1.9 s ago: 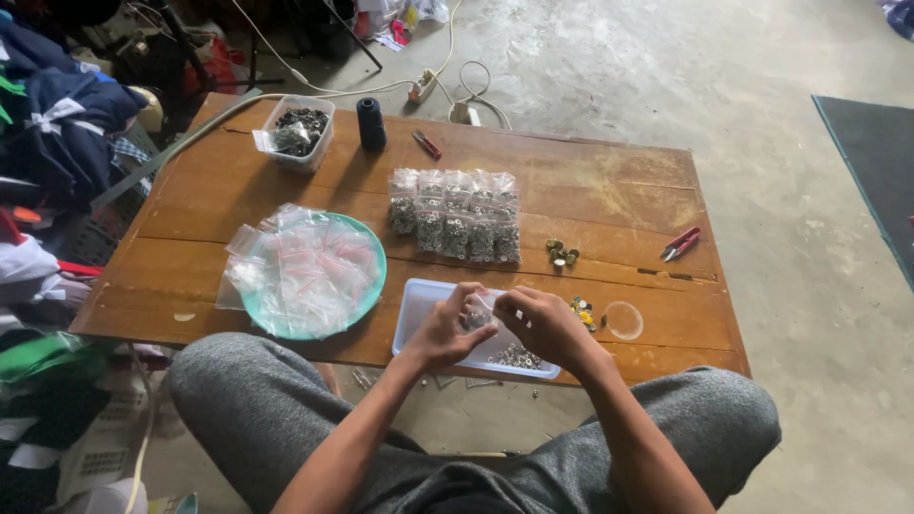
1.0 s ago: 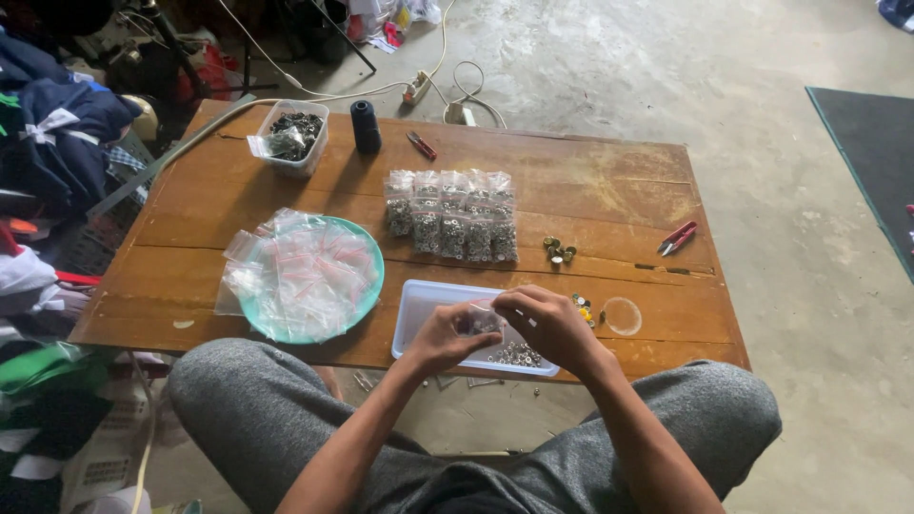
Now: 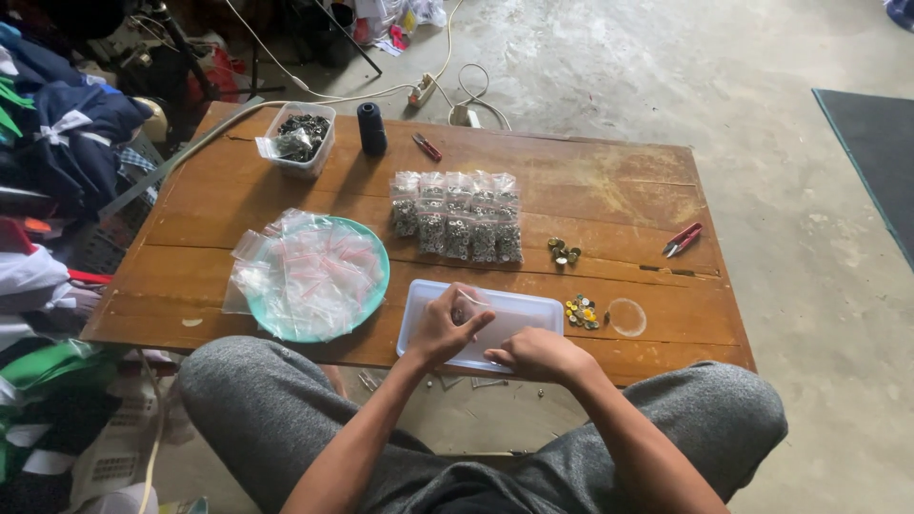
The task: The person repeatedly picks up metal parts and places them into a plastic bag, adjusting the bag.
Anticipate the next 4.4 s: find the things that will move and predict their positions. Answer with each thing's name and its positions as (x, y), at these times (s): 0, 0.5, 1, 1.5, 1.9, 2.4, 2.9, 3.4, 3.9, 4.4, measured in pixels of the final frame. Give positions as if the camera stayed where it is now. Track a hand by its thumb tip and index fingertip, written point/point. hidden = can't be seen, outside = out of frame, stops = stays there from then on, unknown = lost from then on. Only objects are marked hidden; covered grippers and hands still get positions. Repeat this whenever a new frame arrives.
small clear zip bag of metal parts: (468, 307) (459, 301) (460, 303) (462, 304) (460, 305) (463, 305) (462, 308) (471, 313) (484, 325) (490, 329)
left hand: (493, 315)/(479, 302) (489, 300)/(471, 297) (490, 300)/(471, 297) (492, 303)/(472, 301) (483, 296)/(469, 304) (483, 300)/(471, 308) (484, 305)/(469, 309) (494, 316)/(477, 312) (503, 334)/(483, 326) (504, 342)/(484, 330)
right hand: (490, 354)/(515, 367) (485, 361)/(512, 360) (476, 350)/(512, 363) (480, 333)/(510, 356) (478, 324)/(506, 345) (484, 315)/(506, 326) (488, 331)/(504, 343) (503, 291)/(518, 308) (490, 289)/(505, 304) (502, 313)/(492, 310)

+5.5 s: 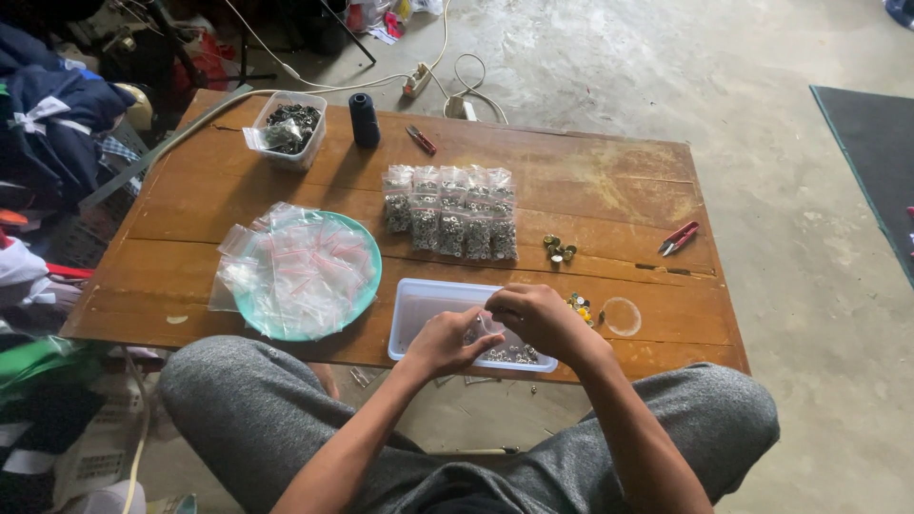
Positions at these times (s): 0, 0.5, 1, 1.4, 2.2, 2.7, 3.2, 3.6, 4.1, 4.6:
small clear zip bag of metal parts: (484, 327) (478, 319) (466, 310) (449, 299) (448, 282) (445, 288) (460, 303) (457, 306) (458, 309) (475, 316)
left hand: (502, 336)/(486, 328) (500, 328)/(480, 323) (487, 309)/(472, 306) (473, 298)/(457, 285) (471, 299)/(457, 285) (473, 297)/(455, 289) (484, 302)/(471, 303) (476, 295)/(468, 291) (477, 294)/(471, 295) (492, 318)/(486, 304)
right hand: (497, 316)/(491, 316) (510, 312)/(511, 309) (509, 355)/(501, 362) (450, 340)/(452, 349) (439, 364)/(454, 364) (471, 340)/(508, 360) (499, 353)/(501, 346) (506, 356)/(508, 350) (508, 333)/(502, 326) (506, 306)/(496, 291)

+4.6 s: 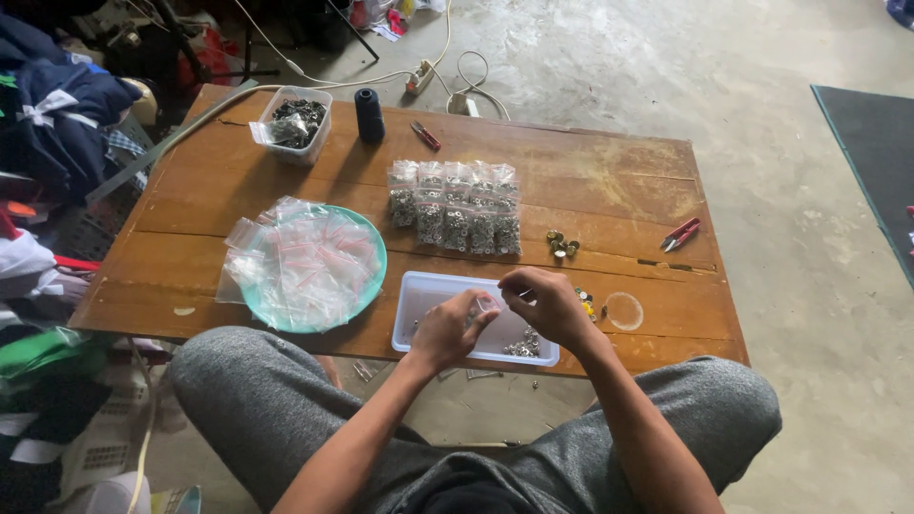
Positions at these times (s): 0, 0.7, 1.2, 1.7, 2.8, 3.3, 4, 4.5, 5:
loose small silver metal parts: (524, 347) (524, 347) (524, 347) (524, 347) (513, 363) (527, 361) stops
left hand: (495, 312)/(489, 298) (496, 315)/(492, 302) (506, 344)/(502, 316) (497, 343)/(492, 323) (490, 315)/(479, 314) (484, 307)/(478, 307) (488, 320)/(494, 290) (490, 316)/(496, 298) (504, 337)/(494, 318)
right hand: (509, 300)/(499, 285) (487, 317)/(491, 307) (525, 288)/(532, 283) (512, 346)/(512, 333) (521, 361)/(516, 359) (518, 311)/(512, 304) (500, 305)/(490, 296) (501, 308)/(496, 301) (500, 311)/(499, 305)

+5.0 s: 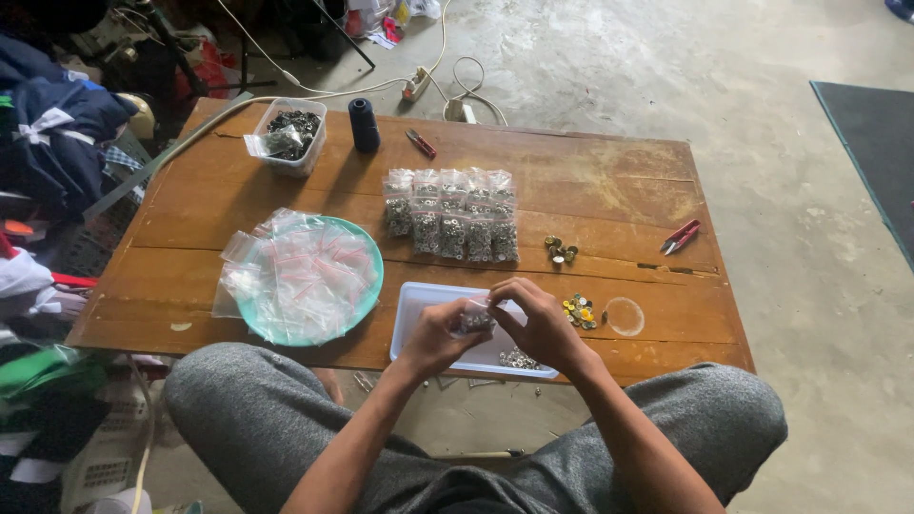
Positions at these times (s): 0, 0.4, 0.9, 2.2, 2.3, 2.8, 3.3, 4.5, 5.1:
right hand: (493, 311)/(491, 304) (495, 305)/(491, 299) (496, 311)/(491, 307) (496, 356)/(500, 354) (500, 359)/(500, 361) (509, 351)/(509, 347) (513, 356)/(509, 353) (485, 307)/(482, 298) (495, 302)/(488, 298)

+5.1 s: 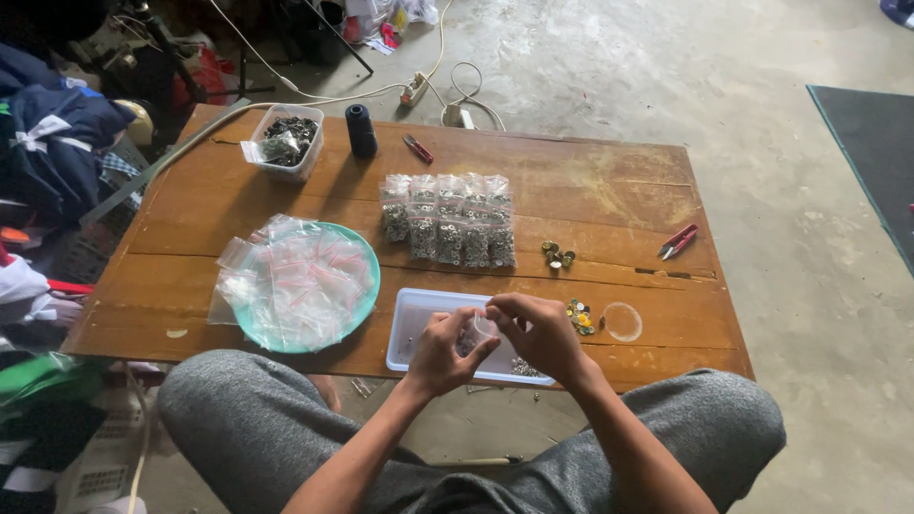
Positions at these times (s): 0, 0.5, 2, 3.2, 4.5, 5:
small clear zip bag of metal parts: (477, 333) (468, 330) (475, 329) (457, 314) (489, 338) (469, 323)
left hand: (499, 343)/(485, 317) (493, 333)/(473, 313) (493, 330)/(476, 314) (478, 308)/(466, 304) (509, 352)/(499, 324) (491, 327)/(477, 315)
right hand: (491, 311)/(484, 306) (502, 357)/(507, 342) (487, 355)/(512, 373) (510, 358)/(499, 360) (504, 313)/(505, 321) (511, 375)/(509, 351)

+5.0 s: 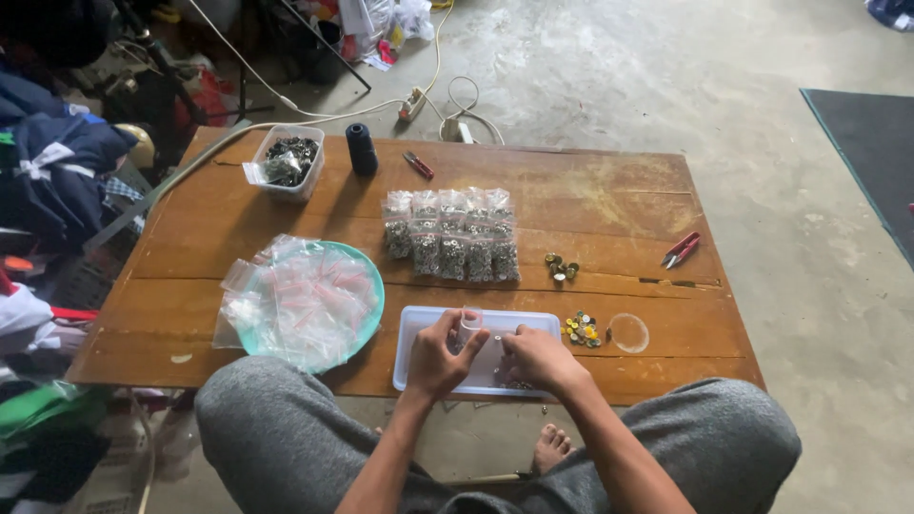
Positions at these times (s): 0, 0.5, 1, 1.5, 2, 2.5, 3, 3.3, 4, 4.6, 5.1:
small clear zip bag of metal parts: (466, 328) (467, 332) (482, 340) (484, 348) (482, 343) (479, 339) (471, 336) (470, 335) (474, 336) (476, 342) (477, 346)
left hand: (488, 332)/(474, 320) (491, 331)/(472, 323) (503, 347)/(488, 329) (506, 356)/(495, 335) (502, 353)/(492, 332) (502, 347)/(486, 327) (493, 340)/(474, 324) (493, 337)/(472, 323) (494, 342)/(475, 325) (497, 348)/(479, 329) (499, 358)/(485, 332)
right hand: (510, 380)/(508, 356) (517, 376)/(513, 374) (526, 331)/(532, 329) (506, 337)/(514, 335) (498, 330)/(500, 324) (493, 322)/(489, 316) (508, 358)/(512, 348) (508, 378)/(514, 372) (513, 368)/(501, 361) (510, 333)/(500, 323) (494, 337)/(486, 332)

